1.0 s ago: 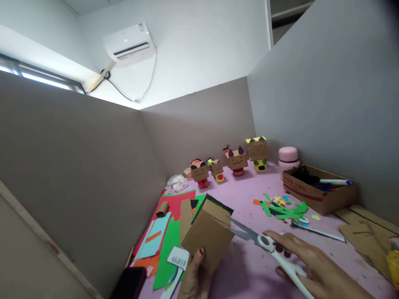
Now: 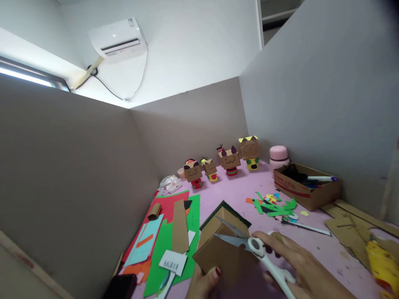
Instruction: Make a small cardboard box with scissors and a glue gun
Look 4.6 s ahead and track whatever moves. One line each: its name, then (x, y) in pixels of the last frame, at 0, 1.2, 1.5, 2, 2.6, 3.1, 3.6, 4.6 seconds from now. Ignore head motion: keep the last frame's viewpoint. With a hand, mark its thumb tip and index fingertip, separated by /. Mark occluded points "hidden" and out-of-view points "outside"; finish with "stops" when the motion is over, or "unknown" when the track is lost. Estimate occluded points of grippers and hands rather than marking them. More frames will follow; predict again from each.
small cardboard box with dark green edge: (224, 245) (226, 248) (227, 248) (227, 247) (227, 249) (225, 247) (218, 244) (205, 237)
white-handled scissors: (256, 248) (258, 251) (258, 251) (259, 249) (259, 253) (259, 251) (263, 236) (254, 251)
right hand: (271, 272)/(252, 238) (270, 278)/(254, 257) (270, 279)/(257, 265) (272, 279)/(260, 262) (269, 284)/(262, 277) (273, 277)/(253, 247) (297, 254)/(262, 222) (270, 288)/(250, 253)

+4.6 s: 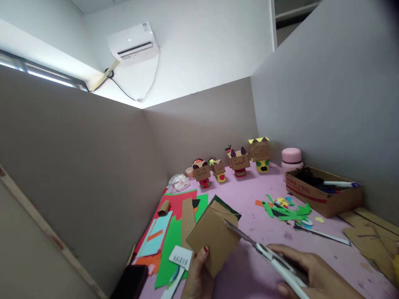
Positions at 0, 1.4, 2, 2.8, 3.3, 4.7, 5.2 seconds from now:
small cardboard box with dark green edge: (214, 235) (227, 241) (228, 241) (227, 238) (211, 231) (239, 247) (238, 246)
white-handled scissors: (265, 252) hidden (271, 250) (276, 243) (275, 246) (273, 252) (271, 246)
left hand: (204, 245)/(197, 232) (217, 261)/(217, 237) (221, 263)/(220, 236) (221, 257)/(210, 229) (206, 244)/(193, 229) (228, 271)/(228, 242) (227, 270)/(227, 239)

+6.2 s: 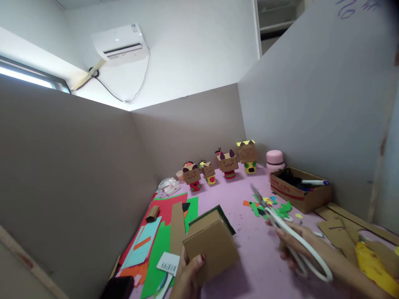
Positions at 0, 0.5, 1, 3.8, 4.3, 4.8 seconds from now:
small cardboard box with dark green edge: (211, 244) (215, 250) (227, 252) (230, 249) (231, 248) (223, 243)
white-handled scissors: (277, 221) (261, 237) (262, 233) stops
left hand: (200, 254)/(194, 233) (198, 263)/(202, 240) unknown
right hand: (275, 228)/(269, 222) (272, 247)/(264, 237) (260, 261)/(254, 260) (266, 251)/(260, 257) (267, 250)/(263, 257) (275, 233)/(275, 242)

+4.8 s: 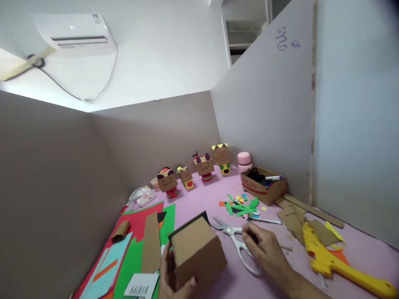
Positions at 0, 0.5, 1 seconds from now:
left hand: (190, 269)/(168, 243) (195, 280)/(168, 250) (191, 268)/(165, 248)
right hand: (244, 231)/(244, 240) (229, 289)/outside (243, 228)/(227, 240)

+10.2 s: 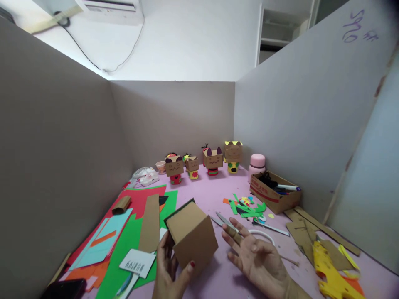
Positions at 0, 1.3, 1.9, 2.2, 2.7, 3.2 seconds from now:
right hand: (252, 251)/(234, 220) (238, 250)/(231, 226) (233, 251)/(228, 231) (235, 244)/(228, 233) (236, 240)/(235, 241) (246, 245)/(228, 226)

